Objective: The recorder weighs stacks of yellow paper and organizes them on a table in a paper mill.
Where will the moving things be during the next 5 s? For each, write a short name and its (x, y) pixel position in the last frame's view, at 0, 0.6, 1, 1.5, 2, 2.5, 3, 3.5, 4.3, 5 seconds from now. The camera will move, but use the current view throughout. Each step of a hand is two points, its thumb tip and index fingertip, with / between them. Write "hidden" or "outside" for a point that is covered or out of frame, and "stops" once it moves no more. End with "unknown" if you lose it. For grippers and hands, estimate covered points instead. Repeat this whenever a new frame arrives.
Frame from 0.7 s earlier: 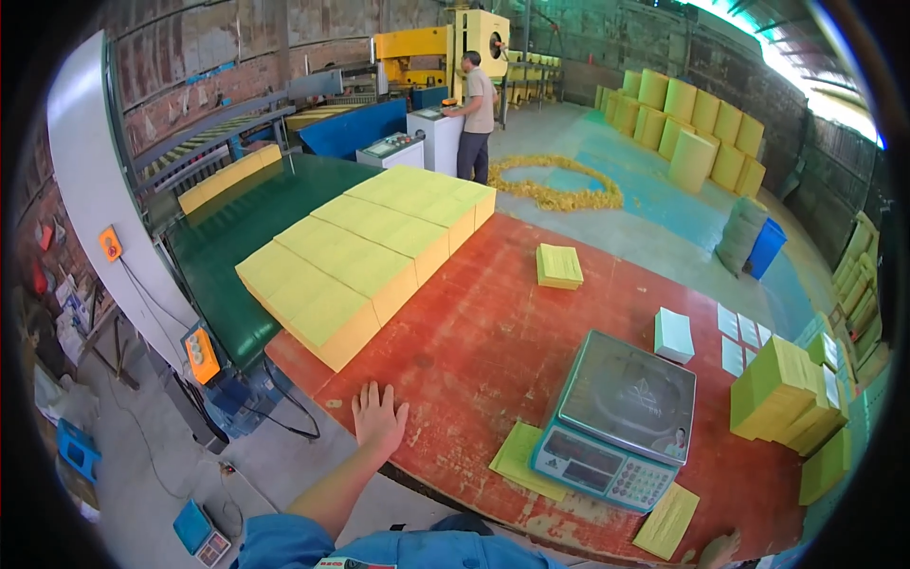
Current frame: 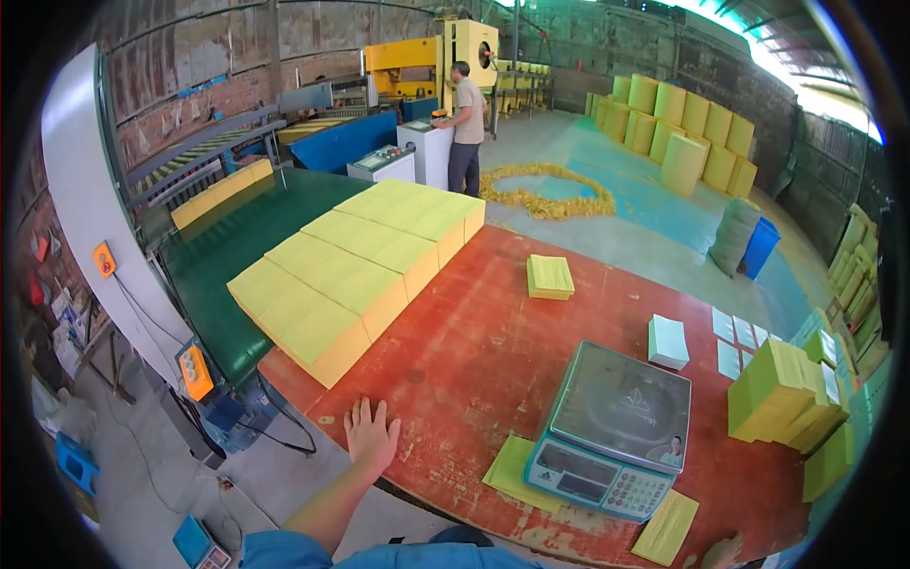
stack of yellow paper: (328, 347) (328, 347) (328, 347) (328, 347) (328, 347) (328, 347) (333, 354) (355, 394) (428, 477) (424, 479)
left hand: (396, 422)/(380, 402) (391, 422)/(376, 402) (395, 418)/(379, 398) (402, 416)/(383, 397) (404, 419)/(382, 396) (335, 324)/(327, 311) (351, 339)/(337, 311) (372, 393)/(364, 354) (448, 486)/(449, 441) (434, 500)/(447, 454)
right hand: (725, 541)/(735, 535) (727, 544)/(738, 536) (730, 532)/(740, 526) (740, 525)/(746, 522) (600, 474)/(589, 468) (387, 457)/(375, 455) (374, 402)/(368, 392) (343, 480)/(338, 473) (413, 531)/(415, 504) (415, 521)/(410, 498)

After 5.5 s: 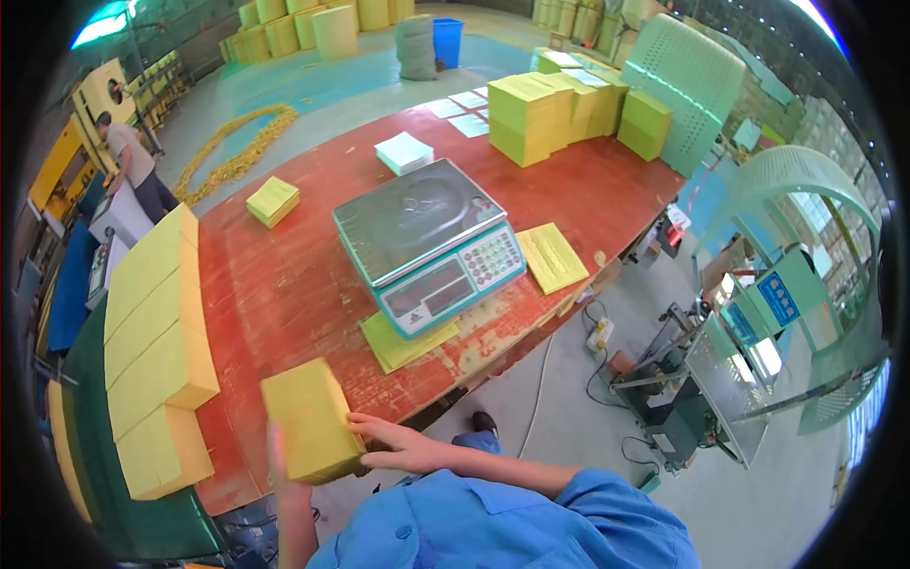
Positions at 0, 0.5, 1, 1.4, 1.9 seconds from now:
stack of yellow paper: (311, 420) (342, 276) (399, 188) (394, 206) (374, 205)
left hand: (285, 423)/(292, 398) (290, 317)/(316, 278) (359, 206)/(385, 173) (379, 275)/(412, 257) (189, 352)/(161, 366)
right hand: (369, 461)/(349, 424) (385, 328)/(367, 256) (431, 188)/(409, 151) (433, 214)/(403, 182) (420, 247)/(383, 210)

